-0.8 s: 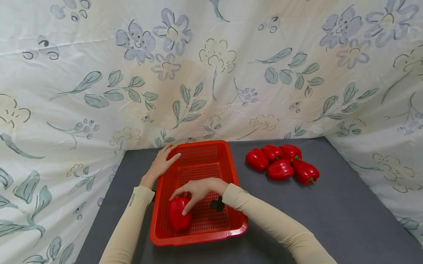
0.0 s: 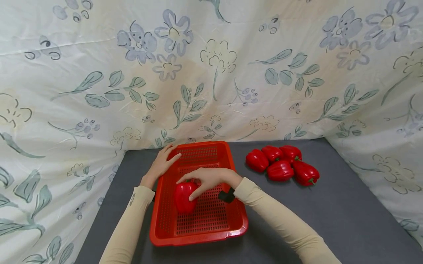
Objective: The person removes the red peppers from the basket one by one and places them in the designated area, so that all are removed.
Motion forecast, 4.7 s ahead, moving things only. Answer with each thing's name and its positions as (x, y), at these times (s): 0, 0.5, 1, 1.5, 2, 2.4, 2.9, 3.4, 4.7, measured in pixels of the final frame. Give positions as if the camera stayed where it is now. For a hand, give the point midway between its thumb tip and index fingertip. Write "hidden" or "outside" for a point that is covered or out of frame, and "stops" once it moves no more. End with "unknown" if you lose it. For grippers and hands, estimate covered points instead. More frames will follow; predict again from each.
red bell pepper: (186, 197) (191, 190) (199, 181) (206, 174) (218, 167) (231, 160) (247, 158) (253, 162) (253, 183)
right hand: (185, 192) (191, 185) (198, 176) (207, 170) (221, 162) (236, 157) (252, 154) (259, 160) (258, 180)

